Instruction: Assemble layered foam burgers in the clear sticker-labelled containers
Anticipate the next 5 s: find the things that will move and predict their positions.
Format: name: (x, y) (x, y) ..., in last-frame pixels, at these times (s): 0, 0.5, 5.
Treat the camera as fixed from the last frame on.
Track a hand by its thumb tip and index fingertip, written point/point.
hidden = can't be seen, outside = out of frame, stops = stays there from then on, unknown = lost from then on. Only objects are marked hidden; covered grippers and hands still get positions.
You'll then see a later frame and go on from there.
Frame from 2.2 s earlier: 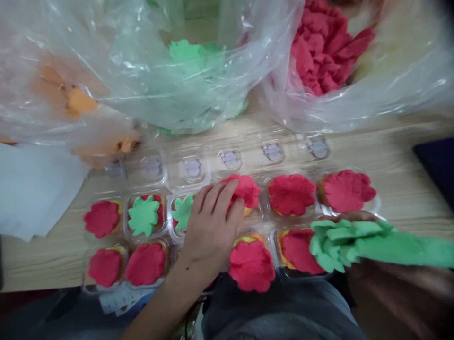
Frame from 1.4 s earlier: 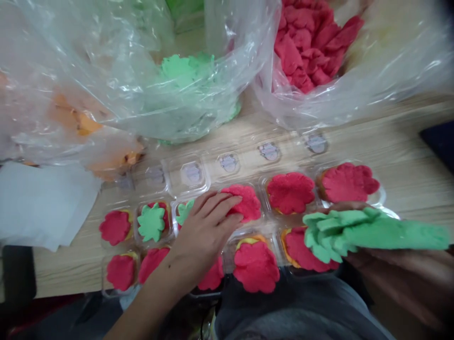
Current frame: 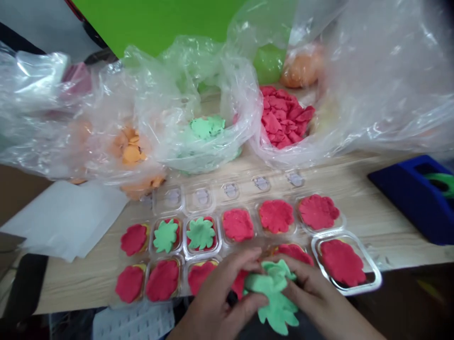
stack of green foam lettuce: (274, 295) (283, 270) (228, 247)
left hand: (260, 293)/(259, 253) (242, 221)/(246, 212) (156, 273)/(164, 262)
right hand: (272, 277)/(257, 270) (285, 268)/(270, 251) (231, 239)/(225, 229)

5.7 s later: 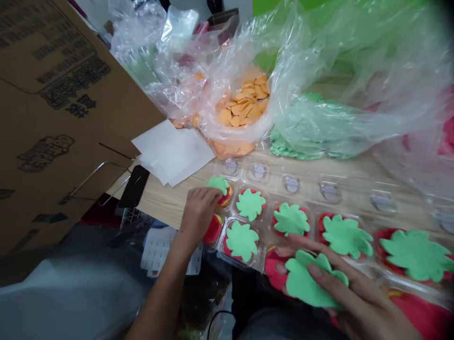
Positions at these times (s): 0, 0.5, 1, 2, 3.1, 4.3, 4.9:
stack of green foam lettuce: (314, 279) (322, 268) (304, 246) hidden hidden hidden hidden
small bunch of green foam lettuce: hidden hidden hidden (333, 97) (393, 44) hidden outside
left hand: (218, 198)/(221, 195) (224, 202)/(227, 199) (289, 257)/(292, 229) (341, 90)/(331, 91) (404, 38)/(396, 38) (209, 219)/(210, 212) (358, 301)/(374, 302)
right hand: (312, 260)/(298, 237) (331, 242)/(305, 226) (321, 261)/(305, 228) unknown

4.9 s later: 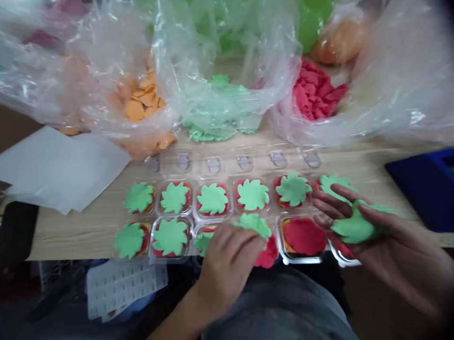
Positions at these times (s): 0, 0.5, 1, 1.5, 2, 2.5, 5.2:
small bunch of green foam lettuce: (360, 224) (355, 273) (299, 290) (303, 278) (356, 284) (307, 238) hidden
green foam lettuce leaf: (253, 226) (263, 245) (265, 248) (262, 240) (255, 233) stops
left hand: (252, 246)/(260, 242) (260, 245)/(263, 234) (262, 245)/(263, 239) (261, 232)/(265, 225) (348, 282)/(347, 263) (301, 233)/(303, 215) (339, 29)/(338, 25)
right hand: (351, 203)/(330, 185) (331, 261)/(312, 246) (291, 292)/(269, 265) (296, 276)/(275, 248) (361, 250)/(339, 208) (323, 243)/(320, 223) (376, 129)/(362, 112)

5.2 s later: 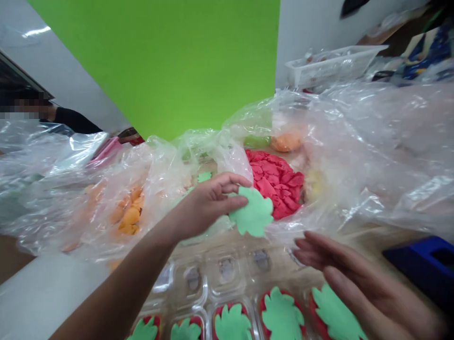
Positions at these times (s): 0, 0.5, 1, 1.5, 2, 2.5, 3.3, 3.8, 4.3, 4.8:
green foam lettuce leaf: (251, 211) outside outside outside outside outside hidden hidden hidden hidden
clear plastic bag of orange foam slices: (129, 210) (129, 210) (129, 210) (129, 210) (129, 210) (129, 210) (129, 210) (129, 210) (146, 205) (147, 203)
right hand: (321, 271)/(307, 238) outside outside outside (400, 262)/(376, 199) (343, 138)/(324, 109) (146, 230)/(144, 226) (170, 198)/(176, 195) (170, 201)/(176, 204) (168, 203)/(176, 207)

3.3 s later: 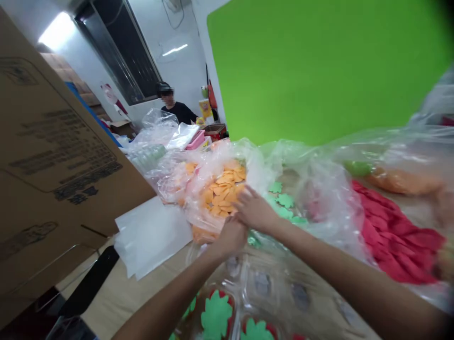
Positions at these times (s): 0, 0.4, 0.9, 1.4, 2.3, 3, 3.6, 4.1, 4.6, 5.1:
bunch of orange foam slices: hidden hidden hidden hidden hidden hidden hidden (253, 171) (257, 173) (253, 187)
clear plastic bag of orange foam slices: (223, 191) (223, 191) (229, 193) (229, 191) (225, 182) (233, 189) (229, 186) stops
right hand: (238, 215)/(234, 211) (253, 194)/(257, 194) (247, 196)/(250, 201) (246, 198)/(251, 204) (245, 157)/(247, 141) (256, 166)/(257, 150) (252, 162)/(253, 158) (251, 163)/(250, 167) (253, 165)/(252, 168) (264, 171)/(245, 179)

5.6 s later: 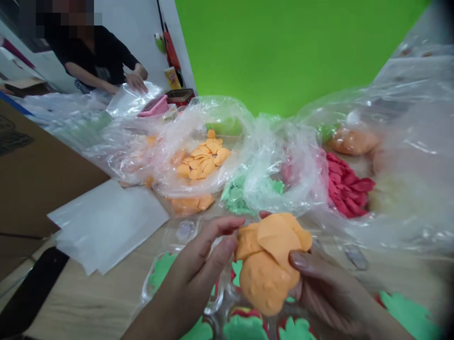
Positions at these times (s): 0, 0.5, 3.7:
bunch of orange foam slices: (272, 257) (299, 327) hidden
left hand: (231, 239)/(243, 224) outside/(267, 284) (224, 157)/(226, 154)
right hand: (287, 254)/(265, 211) outside/(276, 265) unknown

